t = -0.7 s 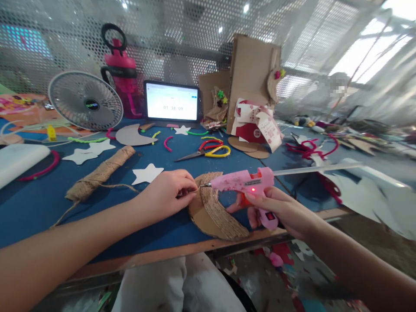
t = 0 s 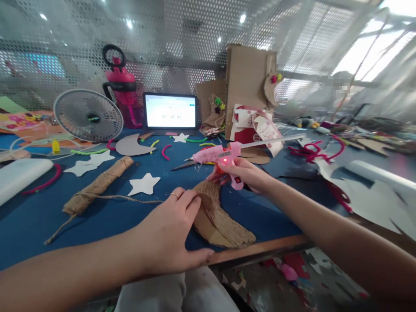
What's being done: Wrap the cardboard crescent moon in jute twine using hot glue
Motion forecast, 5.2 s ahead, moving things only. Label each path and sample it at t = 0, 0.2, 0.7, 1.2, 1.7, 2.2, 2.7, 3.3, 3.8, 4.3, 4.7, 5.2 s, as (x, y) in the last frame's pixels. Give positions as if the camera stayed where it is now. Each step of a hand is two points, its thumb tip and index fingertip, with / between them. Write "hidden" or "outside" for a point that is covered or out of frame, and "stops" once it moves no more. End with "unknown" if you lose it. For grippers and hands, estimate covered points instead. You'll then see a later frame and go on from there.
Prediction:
jute twine roll: (99, 186) (99, 186) (108, 185) (113, 188) stops
left hand: (210, 248)/(200, 207) (206, 237)/(203, 200) (187, 218)/(212, 191) (196, 216)/(212, 189) (202, 206)/(206, 195) (205, 207)/(208, 197) (205, 209)/(209, 199) (204, 207)/(209, 203) (202, 207)/(207, 201) (203, 206)/(206, 202) (205, 206)/(208, 202) (205, 208)/(209, 202)
right hand: (217, 164)/(214, 174) (217, 165)/(214, 175) (220, 166)/(215, 176) (217, 172)/(214, 182) (217, 173)/(214, 182) (217, 173)/(214, 183) (220, 169)/(215, 180) (220, 167)/(218, 178) (220, 164)/(217, 176) (220, 166)/(216, 177) (218, 168)/(217, 181) (219, 168)/(218, 181)

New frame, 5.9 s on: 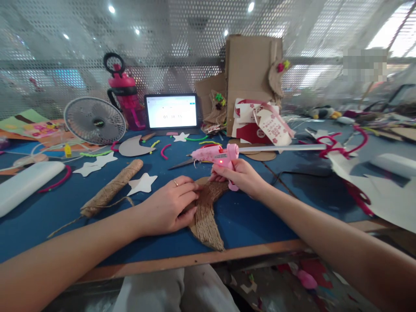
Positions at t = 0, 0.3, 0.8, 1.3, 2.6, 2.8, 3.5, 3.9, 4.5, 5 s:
pink hot glue gun: (220, 156) (220, 157) (232, 148) (241, 142) (241, 173) (238, 175) (230, 172) (230, 172) (229, 172) (233, 167)
twine-covered cardboard crescent: (205, 211) (205, 211) (203, 210) (205, 192) (216, 197) stops
left hand: (196, 207)/(200, 202) (196, 207)/(199, 201) (200, 247)/(200, 198) (209, 207)/(193, 190) (194, 184)/(194, 186) (196, 180)/(196, 182) stops
right hand: (212, 166)/(211, 179) (212, 168)/(212, 181) (221, 157)/(215, 167) (232, 150)/(226, 159) (238, 187)/(261, 196) (234, 187)/(266, 193) (230, 185)/(261, 193) (230, 185)/(259, 192) (231, 183)/(256, 190) (232, 181)/(260, 189)

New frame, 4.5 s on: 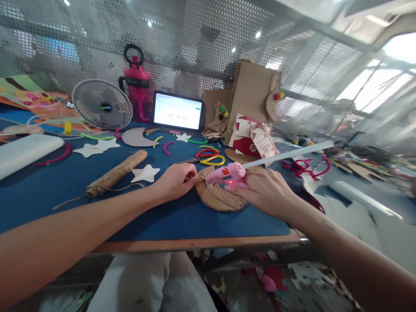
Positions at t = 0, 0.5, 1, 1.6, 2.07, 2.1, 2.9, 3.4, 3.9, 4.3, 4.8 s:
pink hot glue gun: (228, 174) (233, 171) (228, 172) (227, 172) (233, 179) (233, 179) (235, 179) (238, 181) (243, 184) (240, 179) (262, 153)
right hand: (229, 184)/(248, 192) (231, 182)/(252, 192) (228, 182)/(248, 190) (228, 181)/(247, 189) (234, 190)/(254, 200) (234, 190)/(255, 200) (235, 188)/(258, 199) (241, 192)/(266, 204) (244, 196)/(272, 205) (241, 189)/(271, 195) (253, 159)/(267, 177)

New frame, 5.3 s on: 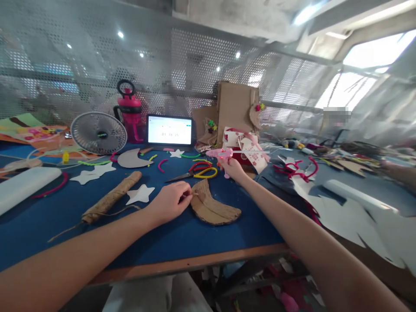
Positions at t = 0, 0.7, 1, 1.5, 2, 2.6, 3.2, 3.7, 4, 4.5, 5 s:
twine-covered cardboard crescent: (211, 207) (210, 208) (210, 208) (196, 218) (193, 218) stops
left hand: (190, 196)/(190, 199) (191, 196)/(190, 200) (190, 197)/(191, 200) (188, 200)/(188, 203) (188, 204)/(187, 208) (187, 206)/(193, 207) (186, 207)/(191, 208) (185, 206)/(189, 210) stops
right hand: (216, 165)/(217, 164) (213, 160)/(216, 157) (228, 180)/(230, 186) (207, 239)/(209, 237) (210, 213)/(207, 197) (210, 213)/(201, 197) (211, 213)/(200, 197) (210, 215)/(198, 203) (210, 215)/(195, 205) stops

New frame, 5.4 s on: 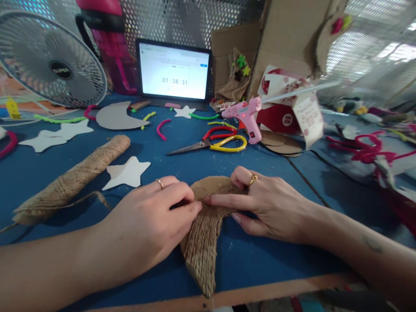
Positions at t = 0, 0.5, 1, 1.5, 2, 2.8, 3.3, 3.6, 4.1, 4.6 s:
right hand: (234, 210)/(206, 198) (237, 211)/(219, 187) (238, 211)/(219, 191) (240, 209)/(229, 185) (239, 211)/(225, 186) (239, 210)/(228, 186) (240, 210)/(229, 186) (240, 210)/(231, 185) (241, 210)/(233, 185) (237, 211)/(220, 188)

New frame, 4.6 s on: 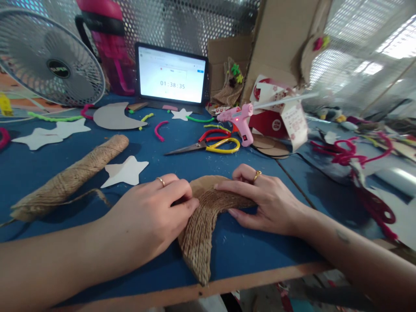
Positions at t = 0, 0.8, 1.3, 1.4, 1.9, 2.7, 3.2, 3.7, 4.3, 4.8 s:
twine-covered cardboard crescent: (202, 214) (202, 214) (201, 216) (201, 216) (201, 216) (210, 208) (211, 211) (207, 210) (205, 197) (204, 195)
jute twine roll: (72, 178) (72, 178) (72, 178) (72, 178) (72, 178) (66, 177) (56, 178) stops
left hand: (190, 207)/(190, 213) (204, 249)/(195, 212) (198, 282)/(196, 209) (198, 282)/(195, 212) (196, 280)/(191, 220) (185, 206)/(197, 193) (181, 234)/(189, 211) (181, 229)/(182, 221) (180, 218)/(179, 215) (183, 227)/(179, 216)
right hand: (231, 208)/(215, 187) (230, 208)/(210, 188) (220, 218)/(202, 193) (220, 217)/(202, 193) (220, 218)/(200, 197) (220, 224)/(209, 171) (237, 242)/(198, 186) (236, 240)/(191, 178) (246, 206)/(231, 170) (253, 150)/(263, 159)

